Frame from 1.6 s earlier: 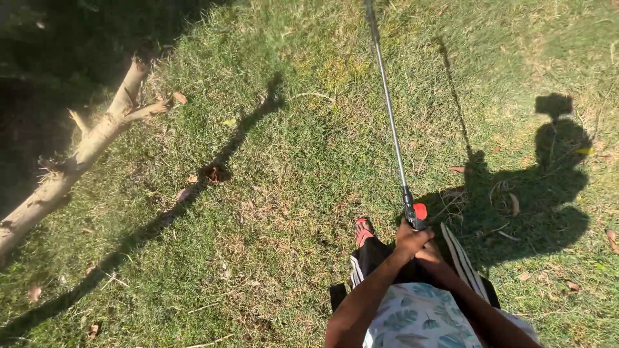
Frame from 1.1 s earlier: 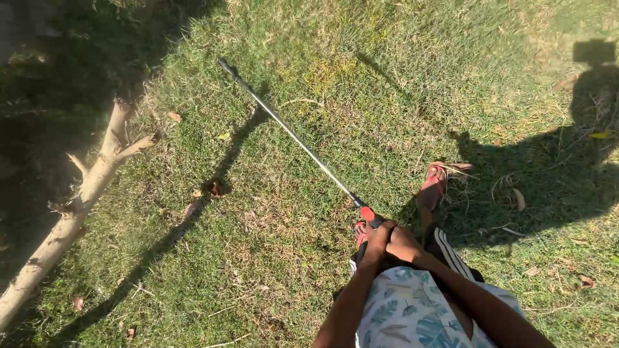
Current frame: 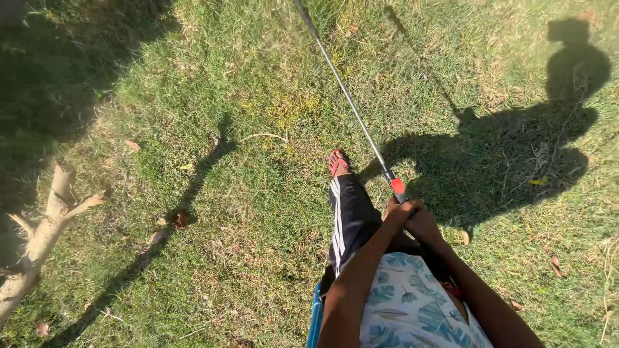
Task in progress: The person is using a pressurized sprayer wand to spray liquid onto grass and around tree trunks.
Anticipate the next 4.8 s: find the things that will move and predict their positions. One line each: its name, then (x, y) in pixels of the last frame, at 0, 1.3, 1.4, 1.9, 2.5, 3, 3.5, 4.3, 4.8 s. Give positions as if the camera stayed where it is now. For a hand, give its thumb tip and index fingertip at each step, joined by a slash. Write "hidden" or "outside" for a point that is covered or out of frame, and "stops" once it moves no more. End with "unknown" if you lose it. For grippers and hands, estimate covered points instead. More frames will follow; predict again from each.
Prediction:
metal sprayer wand with black and red handle: (357, 115) (270, 38) (274, 39) (271, 49) (249, 67) (238, 178) (252, 233) (237, 220) (223, 249)
left hand: (420, 200)/(413, 194) (353, 79)/(344, 79) (359, 87)/(340, 85) (364, 65)/(349, 81) (348, 54)/(340, 67) (293, 116)/(295, 119) (261, 153)/(262, 152) (234, 145)/(237, 140) (214, 144)/(220, 142)
right hand: (403, 217)/(407, 213) (357, 119)/(355, 107) (367, 123)/(364, 116) (384, 107)/(382, 104) (373, 75)/(371, 65) (315, 121)/(313, 113) (263, 152)/(252, 149) (229, 133)/(226, 132) (213, 136)/(213, 139)

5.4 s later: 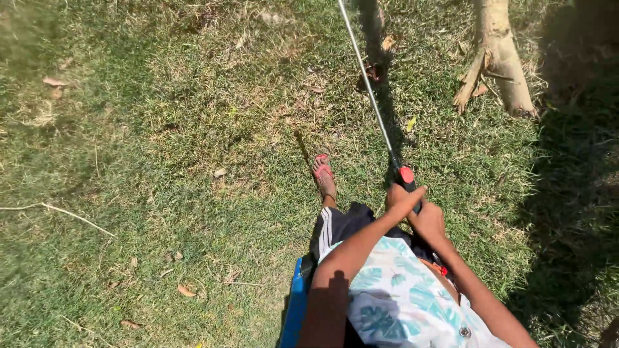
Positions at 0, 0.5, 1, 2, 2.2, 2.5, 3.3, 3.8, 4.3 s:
metal sprayer wand with black and red handle: (375, 106) (303, 71) (310, 49) outside outside outside outside outside outside
left hand: (423, 192)/(404, 190) (398, 130)/(393, 137) (399, 100)/(397, 98) outside outside outside outside outside outside
right hand: (407, 214)/(418, 208) (393, 156)/(398, 142) (401, 125)/(404, 109) (336, 24)/(348, 17) (332, 7)/(344, 1) outside outside outside outside

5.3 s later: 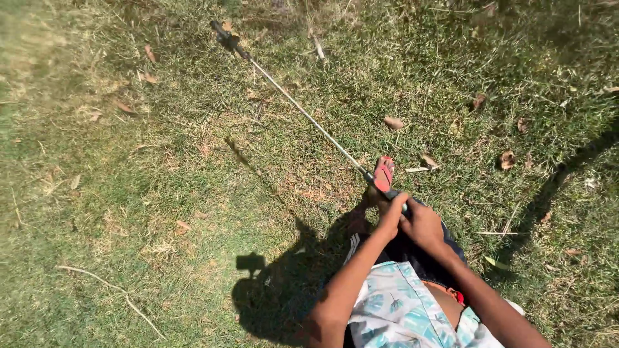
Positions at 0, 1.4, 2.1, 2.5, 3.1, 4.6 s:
metal sprayer wand with black and red handle: (315, 124) (353, 16) outside outside outside outside
left hand: (406, 189)/(401, 194) (386, 81)/(368, 91) (354, 40)/(343, 54) outside outside outside
right hand: (399, 214)/(406, 201) (377, 113)/(390, 111) (350, 75)/(360, 73) (342, 24)/(342, 31) outside outside

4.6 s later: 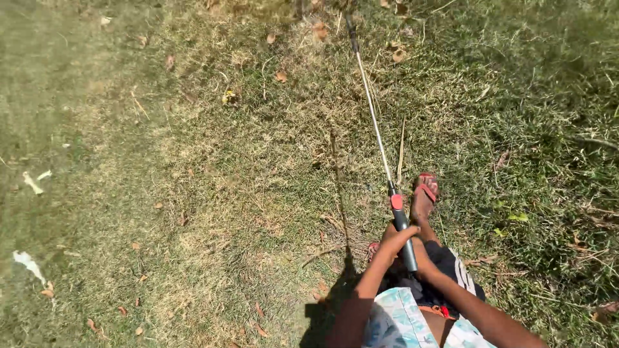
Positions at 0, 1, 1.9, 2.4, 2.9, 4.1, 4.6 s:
metal sprayer wand with black and red handle: (381, 147) (450, 60) outside outside outside outside outside
left hand: (414, 226)/(407, 220) (456, 133)/(446, 137) (504, 38)/(489, 43) outside/(443, 2) outside outside outside
right hand: (406, 234)/(402, 245) (432, 164)/(434, 166) (466, 104)/(450, 106) (418, 66)/(416, 72) (450, 54)/(444, 55) (427, 48)/(425, 52) outside/(426, 5)

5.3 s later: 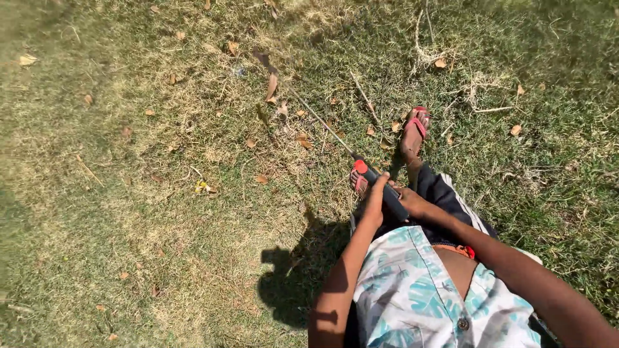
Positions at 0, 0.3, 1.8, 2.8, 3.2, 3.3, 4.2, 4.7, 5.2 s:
metal sprayer wand with black and red handle: (334, 133) (330, 99) outside outside outside outside outside outside outside
left hand: (389, 175)/(392, 180) (392, 136)/(400, 141) (424, 13)/(417, 30) outside outside outside outside outside outside
right hand: (389, 200)/(387, 194) (395, 168)/(396, 160) (410, 78)/(412, 83) outside outside outside outside outside outside

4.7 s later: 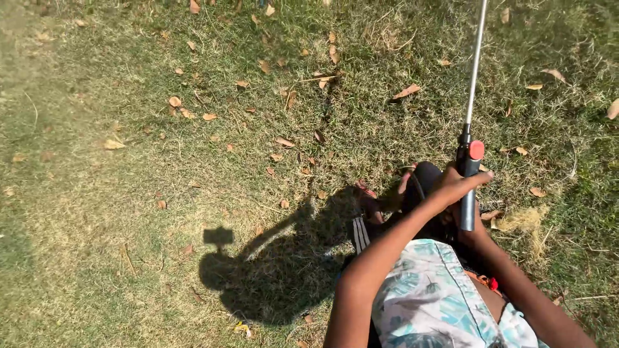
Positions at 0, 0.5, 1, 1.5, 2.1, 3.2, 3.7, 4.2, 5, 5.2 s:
metal sprayer wand with black and red handle: (471, 97) (382, 52) (306, 17) outside outside outside outside outside outside outside
left hand: (491, 176)/(475, 179) (423, 115)/(415, 121) (371, 50)/(369, 64) outside/(437, 4) outside outside outside outside outside outside
right hand: (452, 199)/(450, 202) (406, 151)/(409, 157) (369, 108)/(367, 109) (415, 49)/(414, 55) outside outside outside outside outside outside

